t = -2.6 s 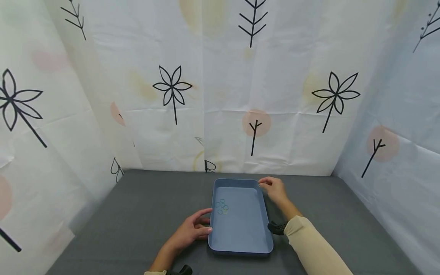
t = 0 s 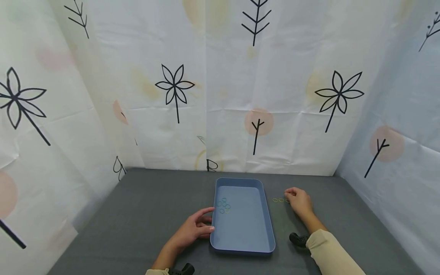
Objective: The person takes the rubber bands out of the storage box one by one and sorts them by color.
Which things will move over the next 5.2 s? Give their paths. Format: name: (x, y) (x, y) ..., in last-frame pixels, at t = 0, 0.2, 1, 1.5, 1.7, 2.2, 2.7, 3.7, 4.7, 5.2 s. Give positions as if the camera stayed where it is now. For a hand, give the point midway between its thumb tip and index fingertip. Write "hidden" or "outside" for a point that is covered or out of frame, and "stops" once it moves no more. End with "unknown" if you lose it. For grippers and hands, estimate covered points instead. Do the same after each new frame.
right hand: (285, 194) (283, 192) (271, 186) (249, 189) (240, 192) (232, 198) (231, 208) (226, 212) stops

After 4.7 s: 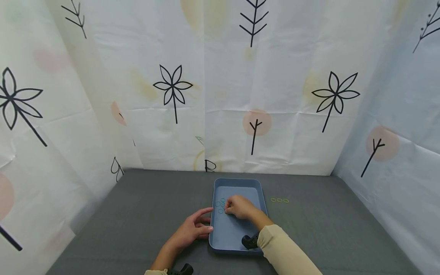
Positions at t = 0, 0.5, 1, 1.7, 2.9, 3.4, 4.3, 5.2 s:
yellow rubber band: (225, 212) (225, 211) (227, 207) (243, 193) (273, 196) (281, 199) (291, 201) (292, 201)
right hand: (225, 213) (225, 213) (226, 205) (243, 192) (274, 196) (283, 199) (293, 200) (294, 200)

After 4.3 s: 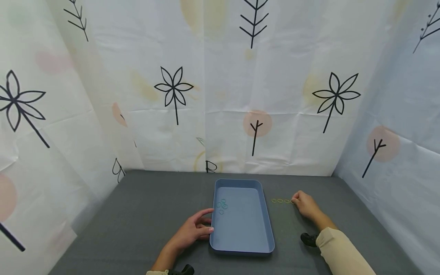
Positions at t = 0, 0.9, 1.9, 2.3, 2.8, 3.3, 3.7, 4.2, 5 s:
right hand: (294, 201) (295, 201) (287, 189) (277, 181) (264, 178) (252, 177) (244, 181) (236, 190) (224, 199)

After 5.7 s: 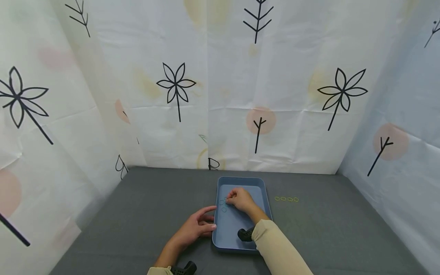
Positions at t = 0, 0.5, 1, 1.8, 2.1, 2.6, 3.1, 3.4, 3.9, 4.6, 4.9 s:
green rubber band: (228, 202) (227, 203) (227, 202) (228, 201) (231, 200) (239, 193) (255, 192) (263, 193) (273, 199) (278, 203) (278, 203)
right hand: (226, 202) (226, 203) (226, 203) (228, 201) (229, 198) (237, 192) (255, 191) (263, 192) (274, 199) (279, 204) (280, 204)

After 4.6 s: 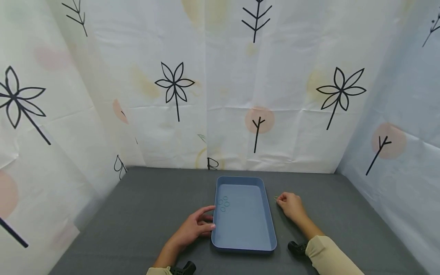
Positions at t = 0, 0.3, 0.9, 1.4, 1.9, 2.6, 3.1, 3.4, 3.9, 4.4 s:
right hand: (278, 203) (279, 203) (279, 204) (279, 203) (279, 198) (273, 184) (261, 182) (255, 183) (247, 186) (239, 189)

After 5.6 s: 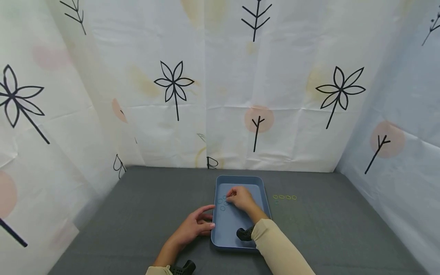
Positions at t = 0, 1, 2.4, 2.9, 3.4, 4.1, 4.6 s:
green rubber band: (227, 202) (227, 204) (246, 194) (259, 191) (267, 194) (278, 200) (283, 203)
right hand: (227, 200) (227, 204) (247, 194) (258, 190) (267, 193) (279, 201) (284, 204)

